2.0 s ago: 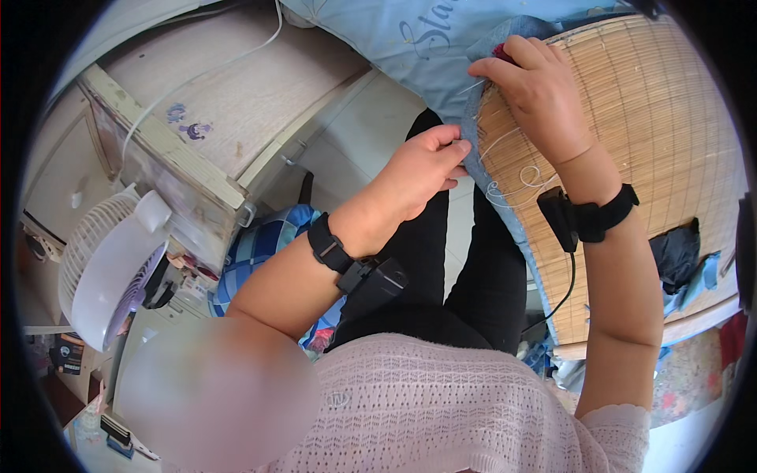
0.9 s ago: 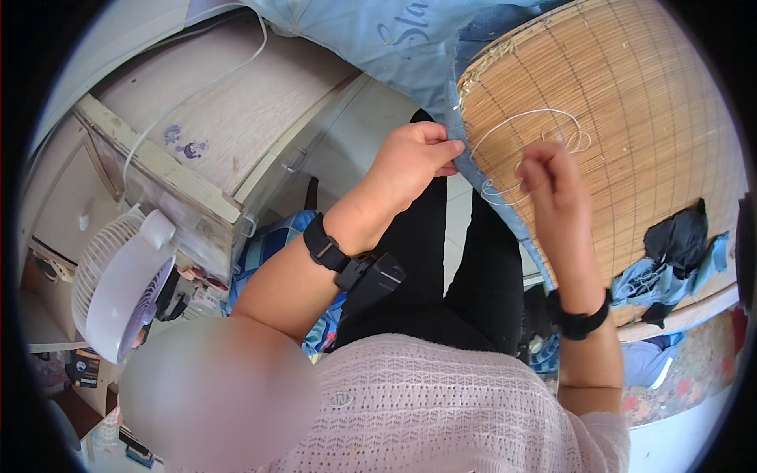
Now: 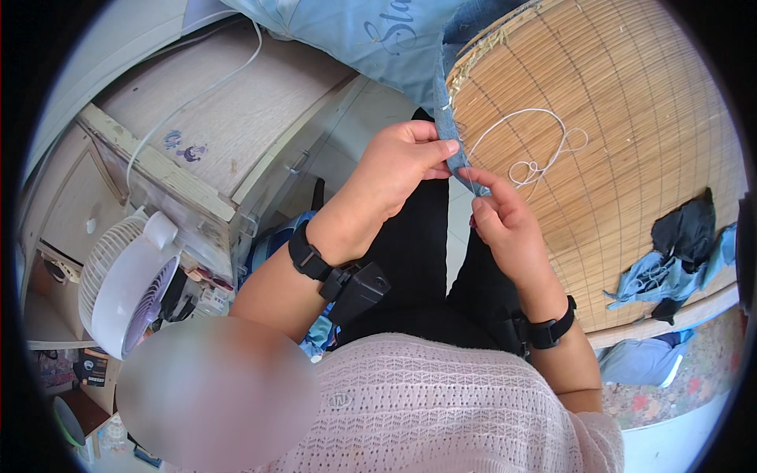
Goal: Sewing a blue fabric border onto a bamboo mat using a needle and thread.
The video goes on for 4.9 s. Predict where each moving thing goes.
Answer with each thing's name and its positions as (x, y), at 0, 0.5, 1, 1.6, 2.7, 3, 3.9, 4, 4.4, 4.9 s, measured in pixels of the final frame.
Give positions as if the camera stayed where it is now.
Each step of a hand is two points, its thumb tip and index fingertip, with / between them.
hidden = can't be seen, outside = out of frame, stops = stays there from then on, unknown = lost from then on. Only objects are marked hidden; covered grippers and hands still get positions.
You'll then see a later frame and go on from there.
sewing needle: (472, 188) (474, 187) (472, 180) (475, 187) (473, 191) (474, 192) (475, 192) (477, 191) (475, 186) (476, 166)
white thread: (539, 147) (539, 147) (541, 145) (542, 151) (545, 157) (547, 160) (544, 159) (544, 159) (541, 155) (554, 154)
bamboo mat: (603, 154) (603, 155) (608, 154) (610, 158) (613, 163) (614, 164) (612, 163) (612, 164) (610, 163) (618, 163)
left hand: (455, 141)/(459, 146) (454, 145)/(459, 145) (453, 140)/(459, 143) (454, 143)/(466, 148) (458, 153)/(473, 155) (455, 152)/(470, 152) (453, 144)/(465, 146) (456, 146)/(467, 149) (459, 150)/(471, 151) (464, 154)/(474, 152)
right hand: (475, 207)/(464, 178) (477, 201)/(461, 179) (475, 190)/(465, 177) (480, 199)/(476, 183) (473, 201)/(473, 195) (482, 205)/(482, 193) (481, 208)/(472, 190) (482, 207)/(472, 191) (476, 194)/(474, 189) (472, 175)/(487, 179)

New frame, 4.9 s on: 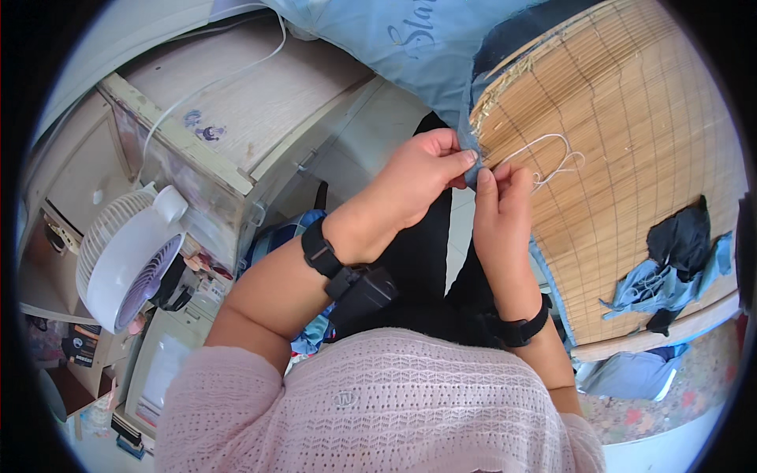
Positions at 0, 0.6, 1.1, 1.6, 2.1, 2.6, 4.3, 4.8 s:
sewing needle: (481, 166) (459, 145) hidden hidden hidden hidden (439, 42) hidden
white thread: (554, 156) (556, 150) (475, 180) (505, 177) (505, 130) (497, 152) (478, 190) (516, 189)
blue fabric border strip: (473, 169) (483, 183) (492, 169) (487, 170) (476, 168) (484, 172) stops
bamboo mat: (613, 163) (626, 141) (621, 148) (634, 156) (623, 151) (626, 152) (629, 127) (606, 135)
left hand: (471, 153)/(480, 152) (479, 153)/(483, 159) (481, 140)/(480, 139) (479, 138)/(488, 142) (468, 133)/(476, 137) (480, 142)/(488, 145) (482, 139)/(482, 147) (487, 139)/(479, 150)
right hand: (477, 174)/(491, 178) (477, 148)/(467, 148) unknown

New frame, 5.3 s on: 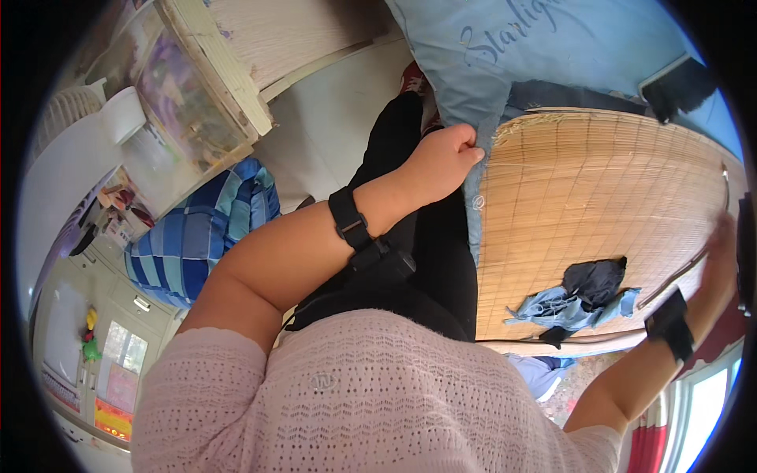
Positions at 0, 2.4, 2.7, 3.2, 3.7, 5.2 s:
white thread: (479, 202) (551, 110) (555, 97) (560, 146) (560, 147) (559, 131)
bamboo mat: (591, 207) (574, 203) (575, 195) (587, 203) (586, 205) (599, 196)
left hand: (479, 153)/(473, 159) (486, 149)/(483, 152) (472, 163)/(472, 166) (471, 178)/(471, 188) (470, 178)/(472, 187) (474, 167)/(479, 170)
right hand: (716, 237)/(718, 216) (680, 87)/(670, 75) (618, 223)/(613, 214) (497, 210)/(498, 207) (498, 210)/(495, 205) (549, 203)/(543, 193)

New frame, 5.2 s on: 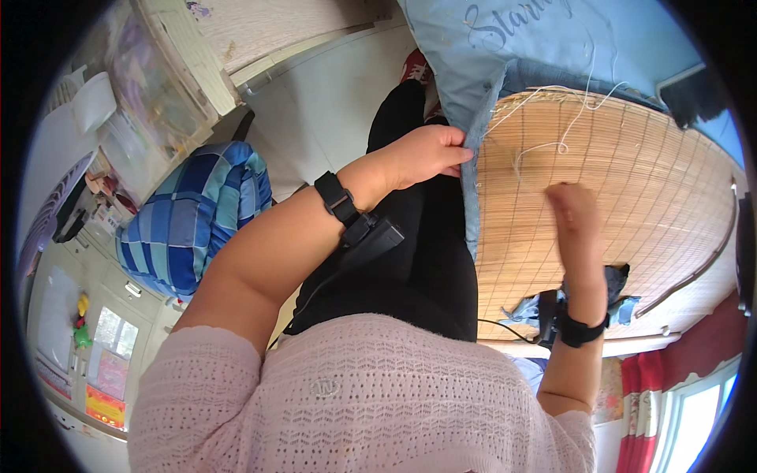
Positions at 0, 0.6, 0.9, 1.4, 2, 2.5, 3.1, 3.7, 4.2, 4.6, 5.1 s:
sewing needle: hidden (484, 129) (518, 120) (518, 138) (518, 71) (539, 75) hidden hidden (585, 72) (587, 94) (589, 86)
white thread: (570, 125) (588, 100) (588, 104) (588, 111) (585, 99) (593, 85) (558, 225) (523, 178) stops
blue fabric border strip: (470, 173) (473, 168) (474, 169) (476, 170) (473, 173) (474, 168) (472, 149) (476, 138) (480, 136) stops
bamboo mat: (609, 199) (613, 194) (616, 195) (609, 197) (610, 192) (623, 199) (604, 209) (632, 207) (624, 207) (618, 208) (615, 208)
left hand: (475, 158)/(481, 162) (481, 144)/(489, 150) (481, 146)/(491, 148) (482, 143)/(491, 150) (484, 145)/(488, 155) (484, 139)/(485, 151) (496, 93)/(503, 97) (509, 96)/(517, 100) (498, 100)/(497, 98) (487, 124)/(484, 123) (489, 108)/(505, 121)
right hand: (555, 202)/(549, 191) (509, 133)/(507, 126) (523, 138)/(526, 132) (509, 162)/(513, 159) (505, 89)/(500, 111) (554, 83)/(536, 94) (631, 302)/(629, 294) (538, 86)/(544, 99) (566, 84)/(565, 104) (569, 100)/(563, 117) (567, 91)/(559, 111)

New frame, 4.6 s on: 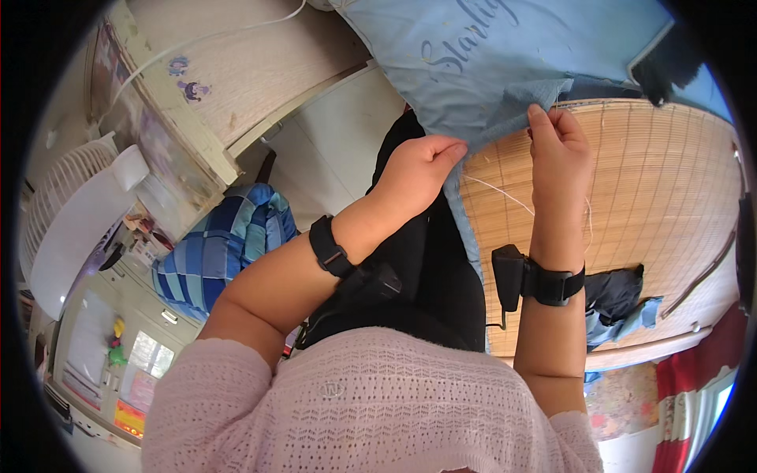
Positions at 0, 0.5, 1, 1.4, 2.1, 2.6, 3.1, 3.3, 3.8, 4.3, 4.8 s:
sewing needle: (550, 97) (547, 89) (581, 123) hidden hidden hidden hidden (529, 162) (445, 193) stops
white thread: (504, 194) (500, 199) (502, 198) (580, 211) (580, 221) (571, 218) (572, 227) (565, 220) (551, 230) (547, 238) (548, 237)
blue fabric border strip: (458, 168) (455, 167) (459, 162) (456, 159) (457, 154) (453, 148) (440, 151) (438, 150) (444, 164) stops
bamboo mat: (606, 207) (602, 208) (604, 203) (599, 204) (599, 206) (597, 203) (582, 209) (579, 205) (572, 214) (566, 221) (566, 224)
left hand: (461, 150)/(462, 148) (459, 134)/(479, 143) (477, 130)/(485, 129) (466, 130)/(471, 136) (466, 134)/(461, 124) (462, 129)/(459, 135) (455, 135)/(455, 139) (453, 126)/(452, 133) (460, 138)/(455, 145) (466, 149)/(455, 154) (464, 149)/(453, 156)
right hand: (533, 109)/(532, 127) (525, 101)/(523, 123) (552, 122)/(546, 138) (543, 113)/(535, 124) (529, 110)/(525, 120) (527, 107)/(521, 117) (538, 114)/(534, 115) (511, 169)/(503, 164) (443, 201)/(441, 197) (433, 206)/(433, 186) (439, 206)/(433, 185)

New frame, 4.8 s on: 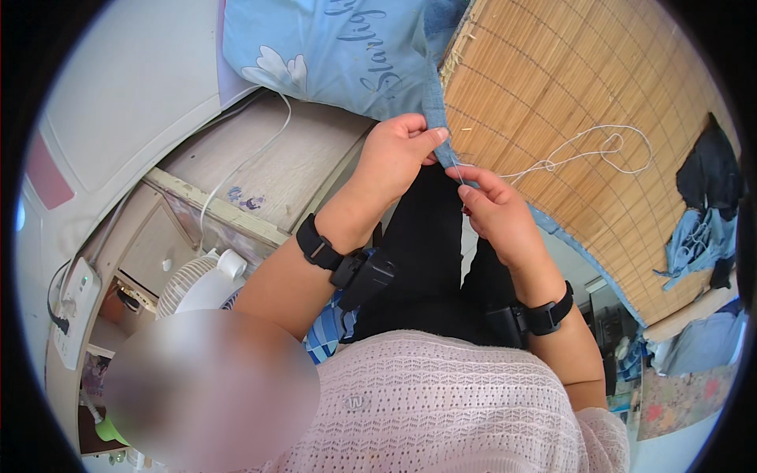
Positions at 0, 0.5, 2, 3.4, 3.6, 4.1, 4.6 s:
right hand: (463, 191)/(450, 176) (468, 185)/(451, 174) (465, 184)/(449, 169) (463, 191)/(448, 174) (465, 190)/(448, 177) (459, 173)/(447, 169) (457, 188)/(456, 181)

